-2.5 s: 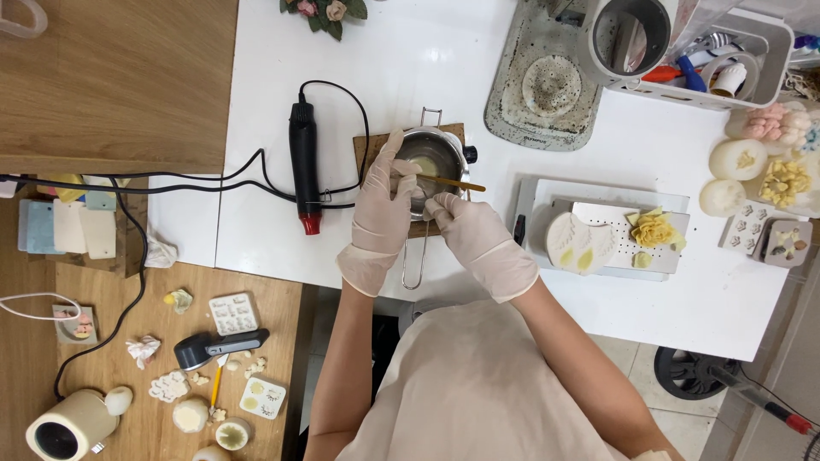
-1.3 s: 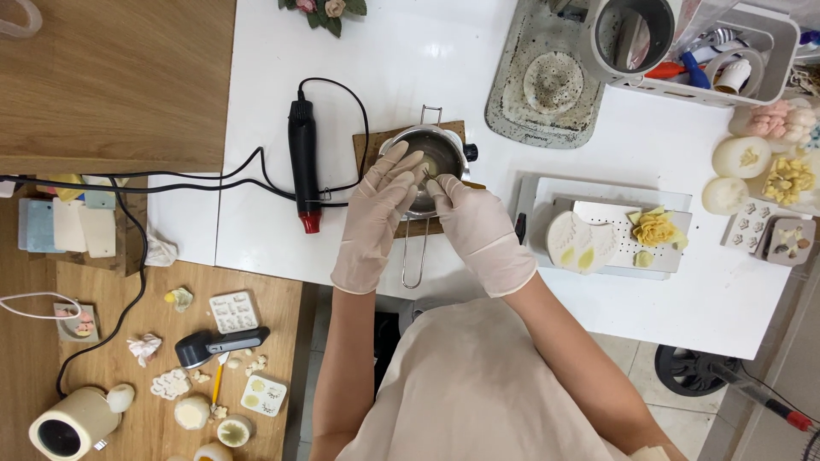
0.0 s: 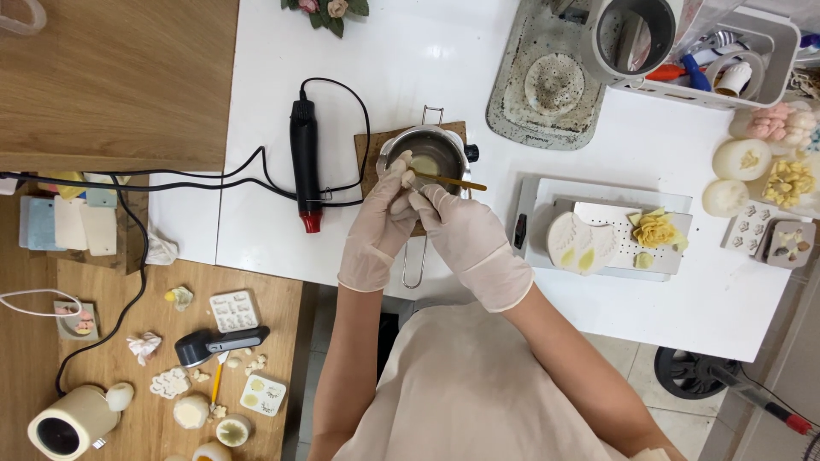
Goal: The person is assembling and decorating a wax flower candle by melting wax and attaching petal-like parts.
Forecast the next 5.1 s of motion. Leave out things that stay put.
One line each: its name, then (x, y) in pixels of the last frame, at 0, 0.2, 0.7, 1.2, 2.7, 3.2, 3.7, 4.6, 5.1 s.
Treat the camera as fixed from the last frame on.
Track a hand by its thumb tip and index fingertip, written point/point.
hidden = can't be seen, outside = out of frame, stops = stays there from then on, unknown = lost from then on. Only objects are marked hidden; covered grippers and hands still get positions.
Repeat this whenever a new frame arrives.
left hand: (394, 165)/(409, 158) (396, 172)/(410, 158) (396, 178)/(409, 164) (395, 174)/(406, 168) (397, 179)/(400, 174) (388, 176)/(392, 173) (401, 184)/(400, 174) stops
right hand: (415, 202)/(429, 202) (416, 200)/(428, 199) (426, 202)/(426, 192) (432, 200)/(434, 188) (428, 202)/(431, 195) (428, 200)/(428, 193) (423, 197)/(430, 193) (427, 198)/(430, 196) (432, 195)/(432, 196)

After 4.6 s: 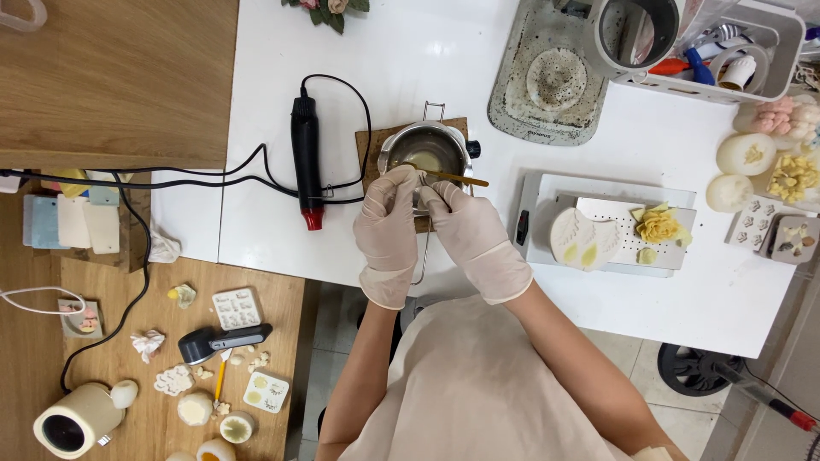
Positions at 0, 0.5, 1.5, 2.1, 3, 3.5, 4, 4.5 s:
left hand: (408, 183)/(407, 173) (407, 182)/(405, 171) (415, 181)/(415, 170) (365, 160)/(375, 191) (385, 157)/(390, 188) (393, 160)/(404, 179) (389, 159)/(395, 186) (385, 156)/(390, 192)
right hand: (427, 195)/(431, 193) (432, 192)/(432, 193) (434, 198)/(439, 199) (442, 190)/(449, 187) (419, 202)/(429, 197) (423, 202)/(428, 197) (419, 201)/(425, 194) (432, 192)/(435, 187)

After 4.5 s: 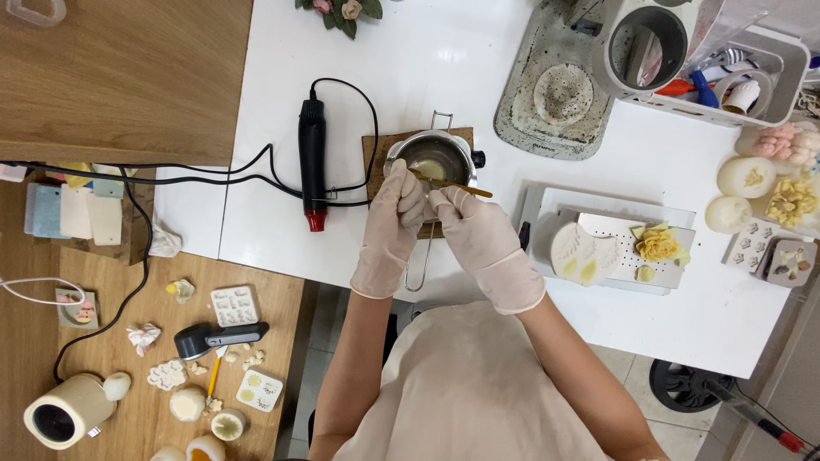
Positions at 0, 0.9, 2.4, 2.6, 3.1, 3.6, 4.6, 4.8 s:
small steel melting pot: (433, 168) (433, 168) (433, 168) (433, 168) (433, 168) (433, 168) (421, 161) (417, 166)
metal tweezers: (429, 187) (416, 210) (427, 198) (421, 204) (430, 198) (421, 223) (477, 216) (522, 275)
left hand: (395, 165)/(398, 200) (391, 162)/(399, 183) (389, 159)/(397, 180) (388, 159)/(399, 178) (385, 155)/(398, 176) (390, 161)/(407, 177) (402, 217)/(430, 232) (394, 227)/(404, 227)
right hand: (440, 202)/(442, 197) (426, 223)/(439, 217) (434, 210)/(438, 208) (427, 215)/(436, 213) (436, 207)/(439, 205) (432, 213)/(443, 209) (457, 223)/(464, 217) (508, 271)/(510, 258)

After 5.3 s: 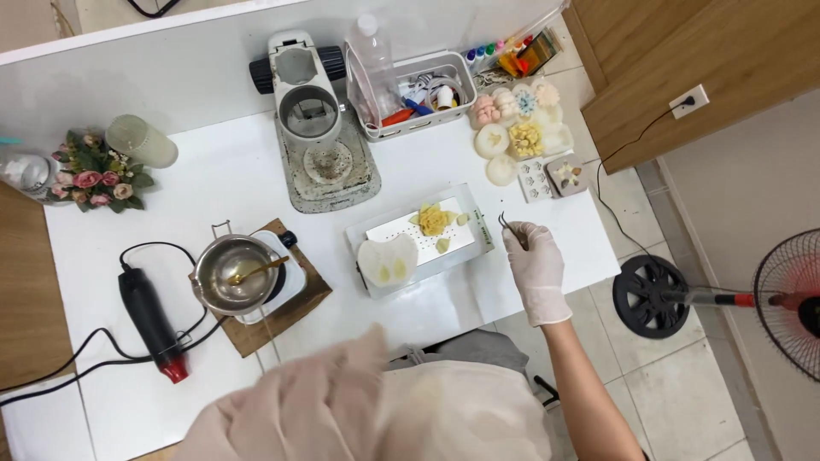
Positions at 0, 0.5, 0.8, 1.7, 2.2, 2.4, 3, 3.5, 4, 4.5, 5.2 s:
white silicone leaf mold: (387, 260) (387, 260) (387, 260) (382, 261) (400, 236) (421, 199) (438, 187) (426, 194) (372, 154) (372, 166) (379, 171)
yellow-green wax leaf: (384, 273) (384, 273) (384, 273) (377, 274) (396, 255) (412, 218) (426, 215) (424, 223) (384, 187) (374, 198) (386, 203)
left hand: (366, 383)/(350, 330) (557, 371)/(537, 324) (469, 314)/(440, 328) (354, 259)/(355, 270) (362, 231)/(368, 236) (390, 188)/(401, 190) (411, 176)/(416, 162) (394, 184)/(407, 162) (359, 197)/(351, 169) (344, 186)/(350, 181) (334, 190)/(368, 190)
right hand: (505, 233)/(511, 229) (493, 235)/(500, 229) (490, 236)/(498, 226) (440, 276)/(428, 285) (439, 213)/(406, 215) (444, 182)/(426, 167) (451, 183)/(432, 154) (453, 181)/(422, 169) (419, 177)/(400, 171) (399, 205)/(389, 202) (416, 205)/(401, 209)

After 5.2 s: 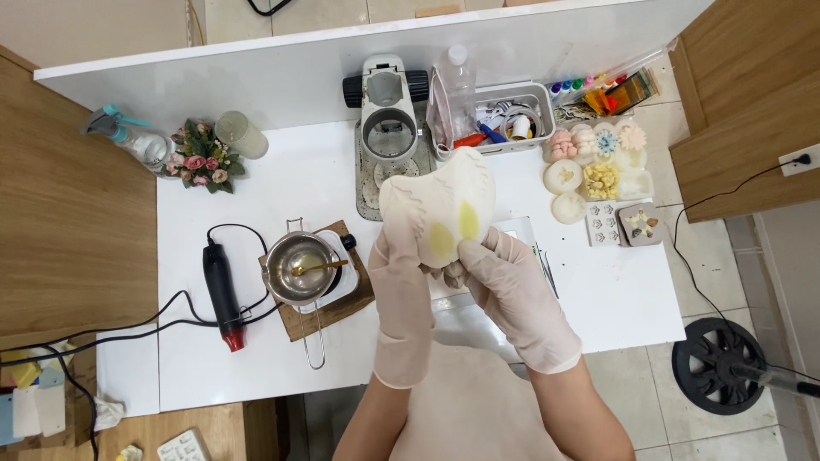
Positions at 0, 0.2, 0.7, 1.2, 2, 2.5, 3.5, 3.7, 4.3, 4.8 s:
white silicone leaf mold: (438, 209) (443, 209) (466, 198) (476, 193) (450, 196) (447, 191) (454, 178) (472, 180) (436, 271) (439, 274)
yellow-green wax leaf: (441, 239) (441, 243) (465, 232) (479, 234) (453, 231) (452, 230) (417, 219) (387, 218) (375, 266) (387, 282)
left hand: (395, 221)/(426, 224) (407, 213)/(421, 207) (427, 209)/(449, 198) (437, 207)/(457, 191) (418, 212)/(439, 208) (422, 207)/(440, 198) (389, 204)/(423, 174) (351, 208)/(391, 175) (340, 250)/(382, 230) (354, 265)/(397, 248)
right hand: (469, 245)/(454, 246) (468, 246)/(452, 231) (503, 228)/(487, 220) (508, 222)/(485, 204) (483, 229)/(481, 234) (476, 221)/(458, 209) (472, 215)/(478, 210) (506, 203)/(506, 210) (465, 285)/(461, 292) (474, 298)/(476, 285)

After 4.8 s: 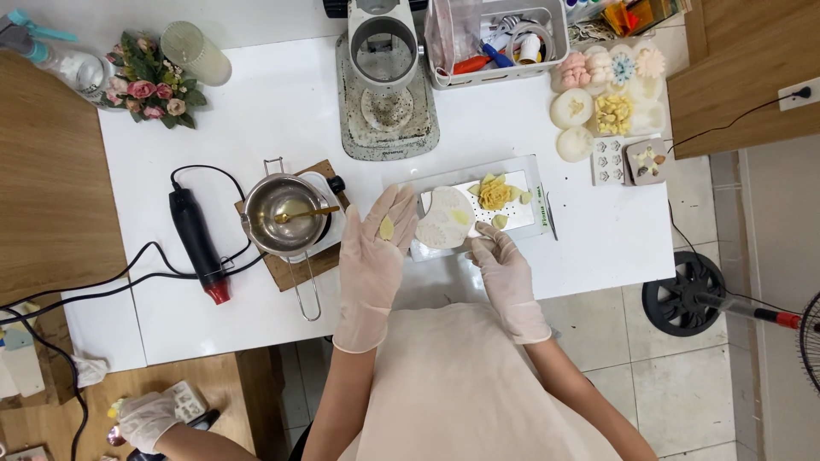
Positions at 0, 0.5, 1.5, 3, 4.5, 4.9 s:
yellow-green wax leaf: (386, 228) (435, 246) (442, 226) (445, 166) (444, 161) (440, 160)
left hand: (349, 210)/(395, 190) (405, 217)/(454, 203) (399, 197)/(448, 188) (426, 170)/(431, 161) (431, 174)/(428, 158) (415, 169)/(427, 154)
right hand: (475, 242)/(477, 228) (479, 232)/(470, 210) (454, 223)/(448, 219) (467, 182)/(443, 163) (461, 166)/(446, 154) (463, 163)/(447, 155)

